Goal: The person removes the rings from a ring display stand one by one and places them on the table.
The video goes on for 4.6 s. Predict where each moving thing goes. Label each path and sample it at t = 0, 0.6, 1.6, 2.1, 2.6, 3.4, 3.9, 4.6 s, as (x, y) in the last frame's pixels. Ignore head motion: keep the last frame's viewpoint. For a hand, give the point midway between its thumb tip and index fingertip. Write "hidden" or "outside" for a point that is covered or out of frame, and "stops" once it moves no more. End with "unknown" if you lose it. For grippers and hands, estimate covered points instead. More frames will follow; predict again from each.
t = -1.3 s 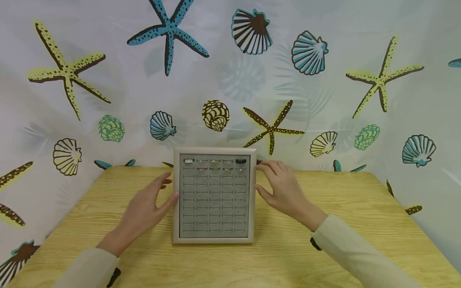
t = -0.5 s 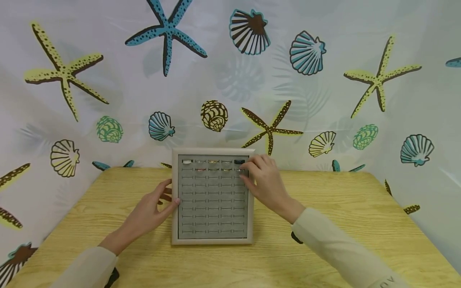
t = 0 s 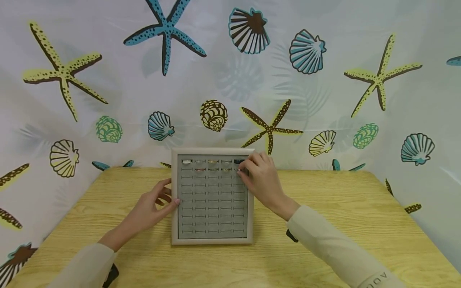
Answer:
thin silver ring: (238, 170) (238, 170) (260, 170) (273, 188) (276, 204) (275, 212) stops
right hand: (226, 168) (226, 168) (247, 169) (257, 183) (259, 197) (259, 207) (259, 206) (258, 191)

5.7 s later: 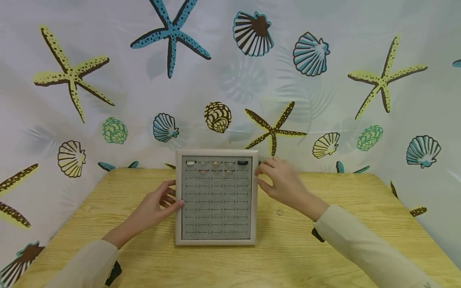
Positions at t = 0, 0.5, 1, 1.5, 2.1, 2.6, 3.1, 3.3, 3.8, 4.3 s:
wide black ring: (243, 163) (243, 163) (242, 163) (243, 163) (243, 163) (243, 164) (247, 162) (255, 162) (276, 177) (287, 200)
right hand: (242, 174) (232, 164) (230, 162) (231, 161) (232, 161) (232, 162) (235, 161) (242, 161) (261, 175) (270, 196)

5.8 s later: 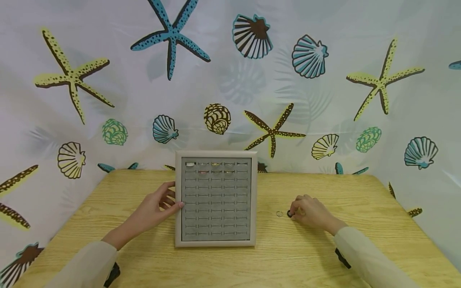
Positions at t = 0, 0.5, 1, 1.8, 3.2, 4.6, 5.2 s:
thin gold ring: (229, 172) (229, 172) (229, 172) (229, 172) (228, 173) (249, 175) (269, 195)
right hand: (273, 209) (271, 194) (259, 181) (231, 173) (218, 170) (237, 172) (255, 191)

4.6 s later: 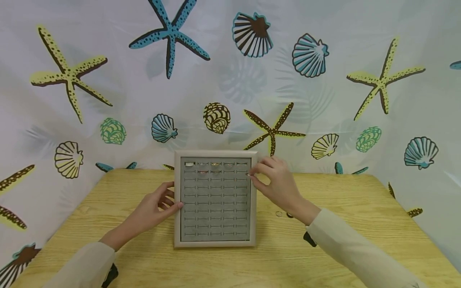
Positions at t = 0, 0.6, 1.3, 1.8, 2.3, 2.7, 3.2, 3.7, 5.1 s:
thin gold ring: (249, 175) (269, 195) (277, 220) (279, 222) stops
right hand: (237, 172) (255, 191) (262, 214) (264, 217) (263, 217) (260, 203) (251, 183) (242, 171) (218, 163)

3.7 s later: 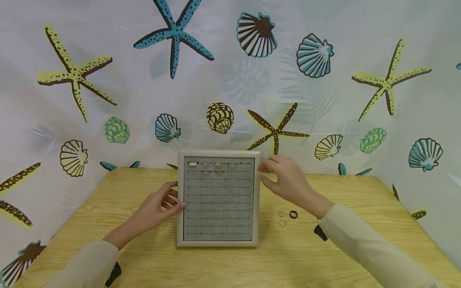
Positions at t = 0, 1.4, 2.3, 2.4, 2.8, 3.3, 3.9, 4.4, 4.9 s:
slim silver band ring: (232, 164) (231, 164) (233, 164) (235, 164) (253, 166) (275, 188) (291, 215) (293, 223) (293, 223)
right hand: (245, 171) (221, 163) (223, 163) (225, 162) (240, 165) (261, 183) (275, 208) (276, 218) (276, 219)

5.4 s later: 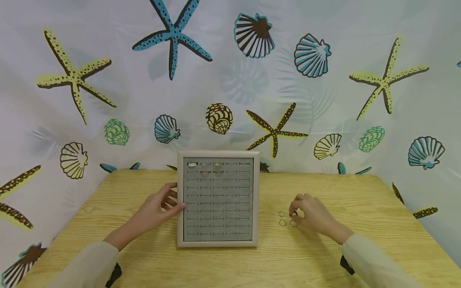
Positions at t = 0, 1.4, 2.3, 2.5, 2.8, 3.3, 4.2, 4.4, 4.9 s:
thin metal ring: (218, 172) (218, 172) (218, 172) (218, 172) (218, 172) (218, 172) (218, 173) (219, 173) (242, 179)
right hand: (273, 209) (229, 175) (210, 171) (209, 171) (209, 170) (209, 170) (209, 171) (211, 171) (231, 176)

